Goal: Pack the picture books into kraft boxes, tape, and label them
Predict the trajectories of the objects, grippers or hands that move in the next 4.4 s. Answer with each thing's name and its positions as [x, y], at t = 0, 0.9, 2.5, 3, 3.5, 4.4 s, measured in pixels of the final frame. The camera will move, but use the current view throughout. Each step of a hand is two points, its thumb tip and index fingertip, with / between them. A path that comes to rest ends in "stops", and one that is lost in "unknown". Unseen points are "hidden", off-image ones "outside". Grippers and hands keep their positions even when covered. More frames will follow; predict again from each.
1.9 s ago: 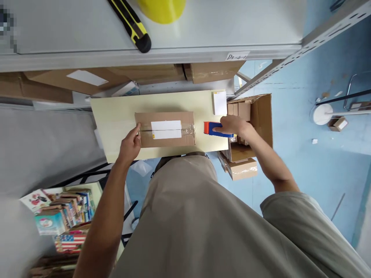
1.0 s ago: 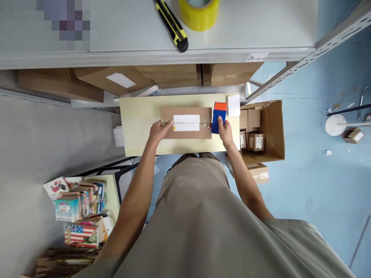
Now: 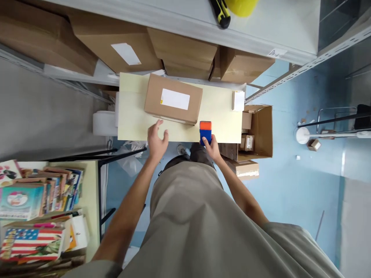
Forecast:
orange and blue tape dispenser: [205, 132] [202, 146] [219, 123] [216, 126] [211, 132] [204, 92]
left hand: [166, 129]/[161, 118] [188, 142]/[186, 143] [179, 121]/[175, 121] [184, 115]/[179, 115] [187, 112]/[182, 114] [185, 114]/[177, 115]
right hand: [203, 135]/[204, 136] [201, 153]/[204, 146] [220, 129]/[223, 122] [217, 133]/[218, 128] [216, 137]/[211, 133] [209, 96]/[205, 93]

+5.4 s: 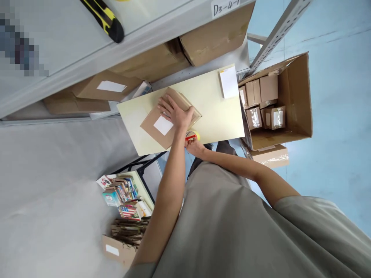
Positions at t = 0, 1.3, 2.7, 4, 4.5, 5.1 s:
small kraft box with white labels: [169, 118] [165, 127] [148, 133] [171, 127] [172, 121] [177, 127]
orange and blue tape dispenser: [191, 138] [197, 137] [173, 95] [65, 15] stops
left hand: [194, 106]/[171, 93] [186, 132]/[181, 115] [164, 125]/[160, 108] [151, 99]/[154, 102] [131, 123]/[149, 118] [160, 129]/[164, 135]
right hand: [189, 145]/[186, 143] [202, 140]/[199, 139] [173, 113]/[177, 101] [205, 129]/[195, 135] unknown

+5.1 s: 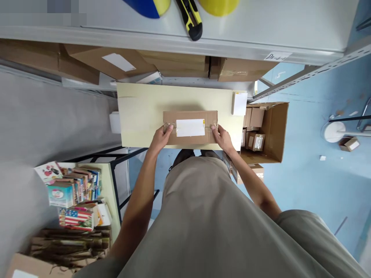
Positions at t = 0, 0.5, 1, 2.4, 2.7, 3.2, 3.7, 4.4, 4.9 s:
small kraft box with white labels: [190, 127] [190, 132] [190, 117] [193, 113] stops
white label with yellow corner: hidden hidden hidden [238, 105] [243, 113] [244, 116] [245, 131] [223, 127] [189, 130]
left hand: [172, 125]/[171, 132] [174, 130]/[174, 132] [174, 130]/[169, 128] [221, 116]/[225, 111] [232, 119]/[235, 108] [228, 124]/[233, 112] [239, 122]/[237, 116] [208, 127]/[204, 127] [170, 134]/[171, 134]
right hand: [212, 125]/[210, 129] [214, 127]/[216, 138] [214, 130]/[213, 125] [241, 100]/[237, 98] [250, 119]/[244, 121] [248, 126]/[242, 126] [245, 140]/[242, 140] [235, 115]/[238, 113] [198, 115]/[203, 113]

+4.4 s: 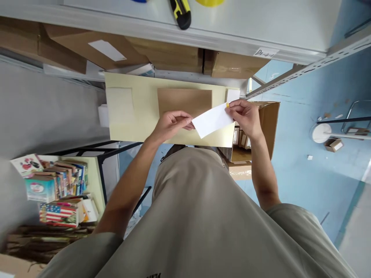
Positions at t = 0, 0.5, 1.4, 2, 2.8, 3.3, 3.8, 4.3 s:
white label with yellow corner: [212, 120] [178, 123] [126, 119] [99, 123] [128, 112] [156, 121] [172, 120] [181, 115]
left hand: [196, 119]/[193, 121] [157, 125]/[159, 126] [123, 123]/[126, 125] [89, 123]/[102, 125] unknown
right hand: [224, 109]/[227, 108] [187, 107]/[192, 107] [134, 127]/[141, 130] [93, 121]/[105, 125] [131, 113]/[145, 120] [158, 125]/[167, 130] [171, 117]/[176, 123] [196, 115]/[199, 122]

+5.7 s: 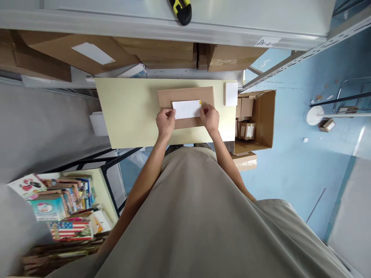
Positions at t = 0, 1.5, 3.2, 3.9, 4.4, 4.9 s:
small kraft box with white labels: [186, 107] [186, 107] [186, 107] [188, 110] [198, 133] [196, 129]
white label with yellow corner: [187, 109] [187, 109] [183, 108] [186, 98] hidden hidden
left hand: [175, 109]/[175, 112] [174, 108]/[176, 111] [166, 109]/[169, 109] [168, 129]/[160, 117] [178, 139]/[176, 130] [187, 132]/[180, 125]
right hand: [201, 108]/[201, 112] [186, 119]/[189, 106] [188, 121]/[190, 106] [207, 127]/[212, 116] [220, 143]/[221, 133] [226, 144]/[223, 132]

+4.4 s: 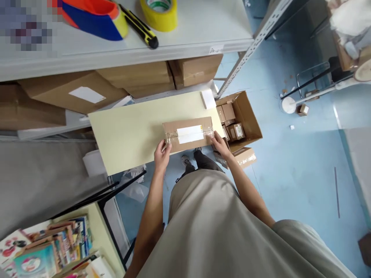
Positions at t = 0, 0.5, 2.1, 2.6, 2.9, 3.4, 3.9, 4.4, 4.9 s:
small kraft box with white labels: [188, 134] [188, 130] [229, 130] [229, 130] hidden hidden hidden hidden hidden
teal picture book bundle: [34, 265] [34, 265] [34, 265] [34, 265] [34, 265] [34, 265] [39, 267] [58, 250] [52, 259]
left hand: [171, 142]/[168, 137] [177, 133]/[170, 130] [235, 128]/[234, 128] [212, 134]/[208, 137] [152, 182]/[157, 176] outside/[89, 261] outside [44, 275]/[55, 267] outside
right hand: [208, 134]/[209, 129] [214, 133]/[211, 128] [245, 135]/[243, 137] [229, 121]/[227, 125] [175, 147]/[175, 147] [70, 249]/[91, 229] [15, 277]/[28, 262] [25, 267]/[29, 261] unknown

